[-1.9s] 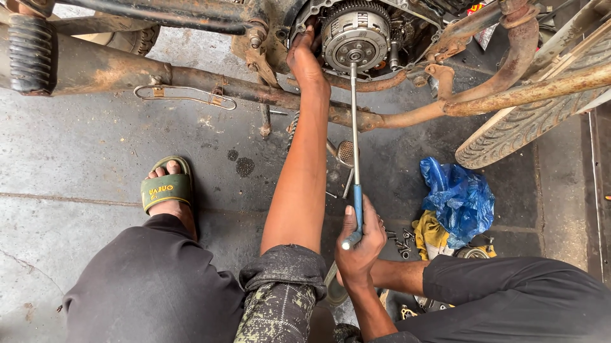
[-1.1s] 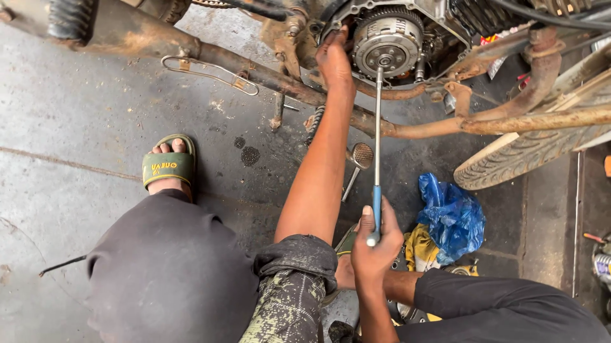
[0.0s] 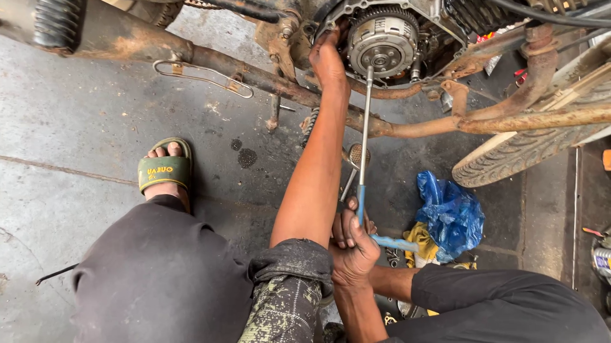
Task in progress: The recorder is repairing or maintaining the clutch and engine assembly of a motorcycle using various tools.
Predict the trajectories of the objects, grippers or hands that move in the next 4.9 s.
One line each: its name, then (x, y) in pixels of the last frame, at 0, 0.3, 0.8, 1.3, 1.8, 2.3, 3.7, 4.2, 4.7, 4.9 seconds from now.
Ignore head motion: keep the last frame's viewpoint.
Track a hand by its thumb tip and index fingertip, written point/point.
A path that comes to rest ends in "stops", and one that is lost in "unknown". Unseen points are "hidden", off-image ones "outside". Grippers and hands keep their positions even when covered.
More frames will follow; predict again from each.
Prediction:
L-shaped socket wrench with blue handle: (364, 162) (360, 160) (364, 160) (361, 163) (376, 166) (376, 163) (351, 168) (376, 161) (384, 160) (384, 161)
left hand: (335, 31)/(341, 22) (333, 30)/(338, 24) (329, 32)/(334, 24) (332, 34)/(335, 30) (328, 33)/(334, 28) (329, 32)/(334, 29) (325, 33)/(333, 33) (325, 33)/(331, 26) stops
right hand: (355, 216)/(351, 202) (346, 205)/(351, 194) (370, 206)/(353, 196) (354, 210)/(347, 199) (364, 217)/(363, 202) (366, 215)/(368, 199) (347, 221)/(340, 207) (358, 216)/(359, 202) (367, 215)/(369, 199) (367, 216)/(369, 201)

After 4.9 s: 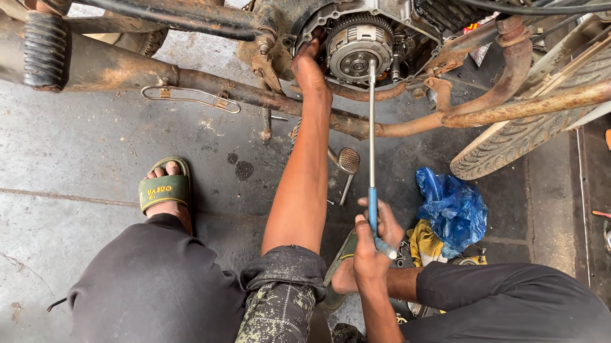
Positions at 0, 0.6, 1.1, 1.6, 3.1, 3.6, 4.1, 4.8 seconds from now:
right hand: (360, 218)/(361, 203) (366, 220)/(366, 203) (368, 219)/(372, 198) (353, 215)/(357, 199) (354, 216)/(355, 201) (362, 217)/(370, 194) (345, 220)/(361, 195) (332, 228)/(350, 197)

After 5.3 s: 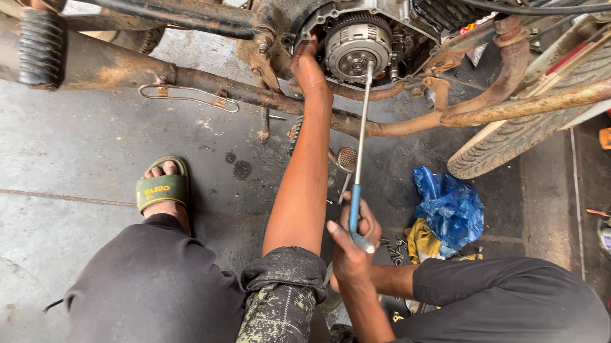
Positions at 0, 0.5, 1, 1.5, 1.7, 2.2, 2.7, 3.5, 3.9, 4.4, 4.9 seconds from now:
L-shaped socket wrench with blue handle: (360, 160) (358, 165) (368, 161) (374, 160) (369, 160) (370, 162) (371, 163) (372, 162) (366, 159) stops
right hand: (329, 225)/(343, 194) (342, 219)/(346, 203) (356, 215)/(361, 198) (360, 215)/(369, 196) (340, 225)/(355, 198) (339, 228)/(355, 201) (349, 222)/(356, 202) (362, 215)/(366, 197) (357, 212)/(368, 191) (352, 211)/(357, 194) (346, 223)/(357, 205)

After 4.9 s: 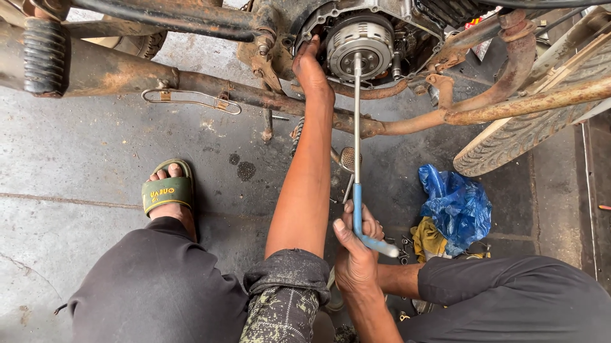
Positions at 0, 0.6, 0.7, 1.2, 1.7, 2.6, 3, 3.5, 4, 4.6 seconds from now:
right hand: (339, 223)/(350, 206) (340, 215)/(341, 202) (357, 209)/(347, 198) (345, 214)/(351, 202) (354, 217)/(350, 205) (345, 211)/(342, 212) (341, 211)/(348, 203) (336, 209)/(341, 204) (333, 209)/(339, 203) (326, 218)/(336, 212)

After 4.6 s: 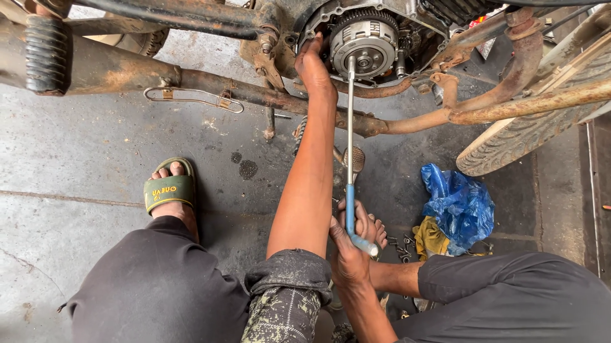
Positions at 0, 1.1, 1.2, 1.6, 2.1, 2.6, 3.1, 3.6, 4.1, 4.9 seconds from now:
L-shaped socket wrench with blue handle: (350, 158) (358, 167) (354, 165) (351, 162) (352, 162) (348, 164) (343, 168) (348, 167) (359, 164) (355, 175)
left hand: (317, 37)/(322, 35) (316, 42)/(320, 39) (316, 39)/(321, 35) (319, 38)/(325, 34) (318, 38)/(324, 31) (319, 42)/(325, 41) (309, 49)/(314, 42) stops
right hand: (327, 217)/(337, 210) (338, 222)/(340, 219) (336, 231)/(339, 223) (337, 214)/(339, 213) (341, 213)/(344, 208) (336, 211)/(342, 209) (328, 221)/(333, 217) (332, 227)/(341, 218) (338, 230)/(345, 216) (338, 227)/(341, 226)

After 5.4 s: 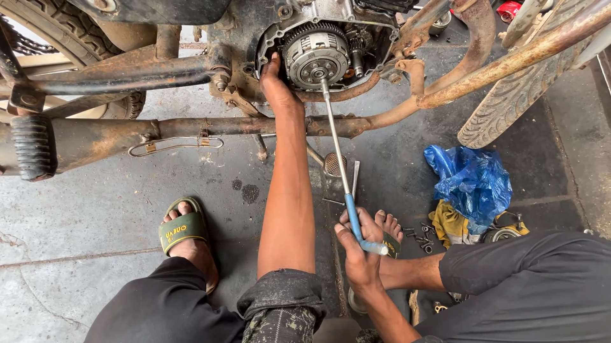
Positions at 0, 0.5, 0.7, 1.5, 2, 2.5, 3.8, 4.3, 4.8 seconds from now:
L-shaped socket wrench with blue handle: (343, 171) (338, 174) (342, 172) (335, 172) (341, 172) (336, 172) (355, 165) (347, 169) (336, 171)
right hand: (339, 227)/(342, 226) (340, 219)/(345, 214) (343, 216)/(348, 211) (325, 235)/(334, 221) (347, 217)/(337, 213) (332, 235)/(336, 223) (353, 212)/(361, 215) (331, 231)/(346, 221) (320, 229)/(331, 222)

